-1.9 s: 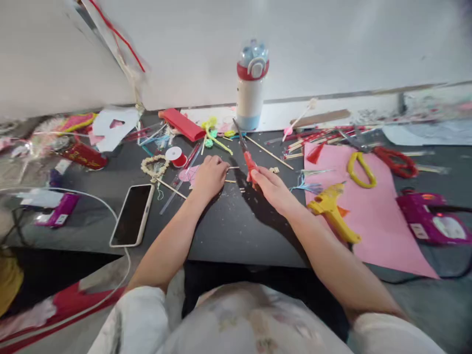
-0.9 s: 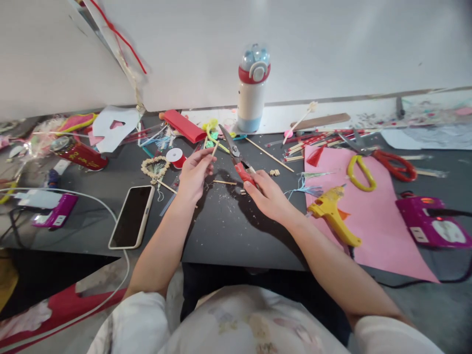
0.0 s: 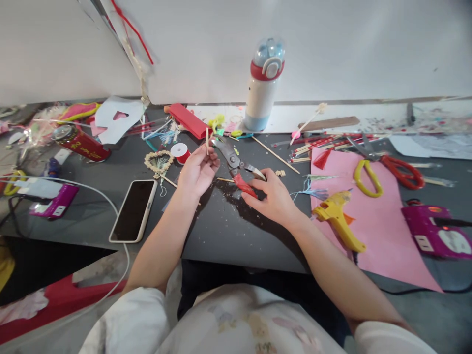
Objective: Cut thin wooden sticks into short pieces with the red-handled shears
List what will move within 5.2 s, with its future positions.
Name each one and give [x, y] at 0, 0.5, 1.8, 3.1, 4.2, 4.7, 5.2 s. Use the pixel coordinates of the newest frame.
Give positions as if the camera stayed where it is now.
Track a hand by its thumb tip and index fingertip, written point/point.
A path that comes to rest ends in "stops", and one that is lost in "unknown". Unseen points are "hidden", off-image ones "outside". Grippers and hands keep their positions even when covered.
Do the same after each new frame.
short thin wooden stick: [207, 140] [202, 141] [212, 149] [214, 147] [220, 148] stops
left hand: [209, 143]/[212, 147] [206, 143]/[209, 145] [217, 150]/[216, 143] [226, 151]/[220, 149] unknown
right hand: [242, 195]/[245, 192] [243, 194]/[244, 190] [256, 194]/[254, 205] [258, 190]/[250, 203] [242, 200]/[240, 206] [242, 201]/[243, 202] [244, 195]/[250, 184]

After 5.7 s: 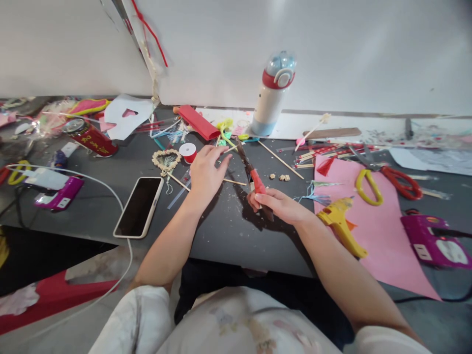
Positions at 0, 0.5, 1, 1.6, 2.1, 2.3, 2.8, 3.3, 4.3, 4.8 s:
red-handled shears: [251, 171] [248, 178] [247, 178] [246, 177] [247, 178] [247, 179] [247, 179] [248, 179] [261, 168] [254, 171]
short thin wooden stick: [229, 149] [226, 154] [227, 154] [227, 153] [227, 153] [228, 154] [228, 154] [229, 154] [247, 139] [239, 144]
left hand: [230, 155]/[230, 149] [227, 154]/[228, 159] [226, 154]/[227, 161] [225, 154]/[227, 159] [226, 154]/[227, 162] [227, 155]/[226, 167] [227, 155]/[224, 169] [227, 154]/[224, 168] [257, 168]/[255, 170] [269, 183]/[261, 182]
right hand: [253, 194]/[258, 209] [252, 200]/[258, 214] [252, 200]/[258, 198] [250, 199]/[248, 201] [250, 200]/[247, 200] [251, 200]/[248, 201] [251, 199]/[252, 208] [252, 200]/[251, 206] [259, 185]/[254, 194] [250, 193]/[250, 193]

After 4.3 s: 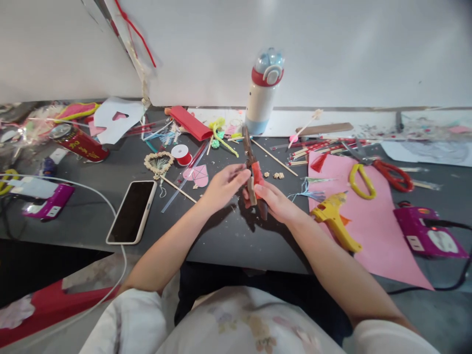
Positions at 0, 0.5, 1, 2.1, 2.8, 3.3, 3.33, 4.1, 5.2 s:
red-handled shears: [253, 167] [246, 170] [246, 172] hidden [242, 175] stops
short thin wooden stick: [238, 139] [230, 144] [229, 145] [221, 149] [221, 151] stops
left hand: [249, 168]/[248, 169] [261, 183]/[254, 181] [262, 183]/[253, 185] [219, 153]/[221, 151] [220, 154]/[223, 154] stops
right hand: [251, 184]/[247, 194] [243, 194]/[243, 193] [245, 194]/[246, 199] unknown

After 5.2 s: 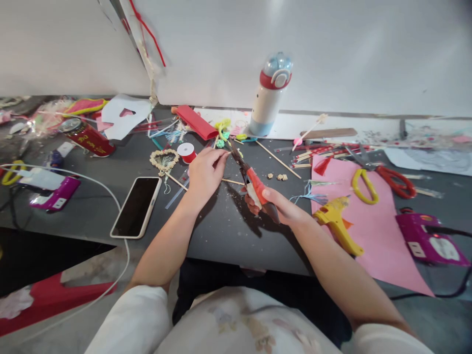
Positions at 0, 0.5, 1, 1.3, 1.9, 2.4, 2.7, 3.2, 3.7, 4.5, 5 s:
short thin wooden stick: [227, 152] [227, 153] [231, 151] [230, 151] [231, 150] [231, 160] [232, 166] [228, 175] [231, 176] [227, 161] [223, 148]
left hand: [227, 154]/[230, 156] [230, 153]/[223, 143] [264, 175]/[255, 179] [266, 178]/[253, 181] [263, 178]/[254, 178] [231, 156]/[227, 140] [230, 156]/[230, 153] [221, 166]/[224, 166] [228, 175]/[228, 178] [224, 159]/[225, 156] [219, 149]/[215, 148]
right hand: [263, 188]/[248, 194] [259, 186]/[249, 193] [254, 189]/[250, 196] [251, 194]/[249, 194] [252, 193]/[250, 195] unknown

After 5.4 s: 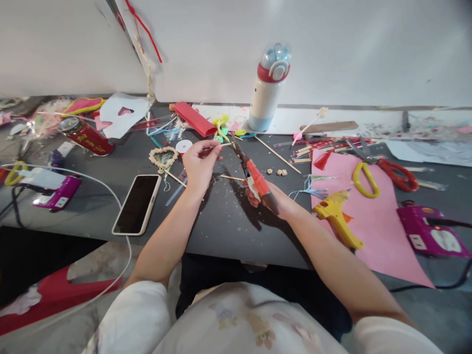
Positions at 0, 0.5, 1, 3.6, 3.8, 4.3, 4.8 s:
left hand: [220, 146]/[218, 144] [226, 149]/[225, 148] [228, 150]/[227, 149] [228, 152]/[229, 150] [228, 152]/[230, 150] stops

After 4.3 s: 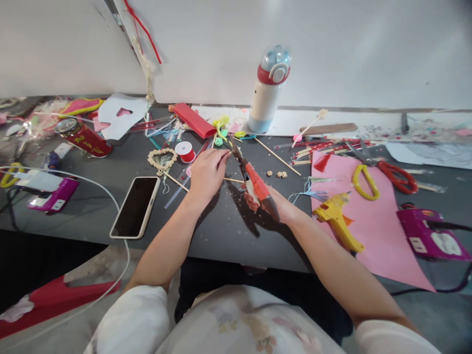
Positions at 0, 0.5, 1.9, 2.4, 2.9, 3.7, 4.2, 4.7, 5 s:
left hand: [228, 154]/[231, 154] [228, 154]/[231, 155] [259, 173]/[255, 167] [268, 181]/[258, 170] [261, 171]/[257, 172] [226, 154]/[230, 153] stops
right hand: [250, 186]/[244, 189] [251, 184]/[244, 189] [254, 186]/[247, 186] [254, 190]/[242, 179] [250, 187]/[249, 188] unknown

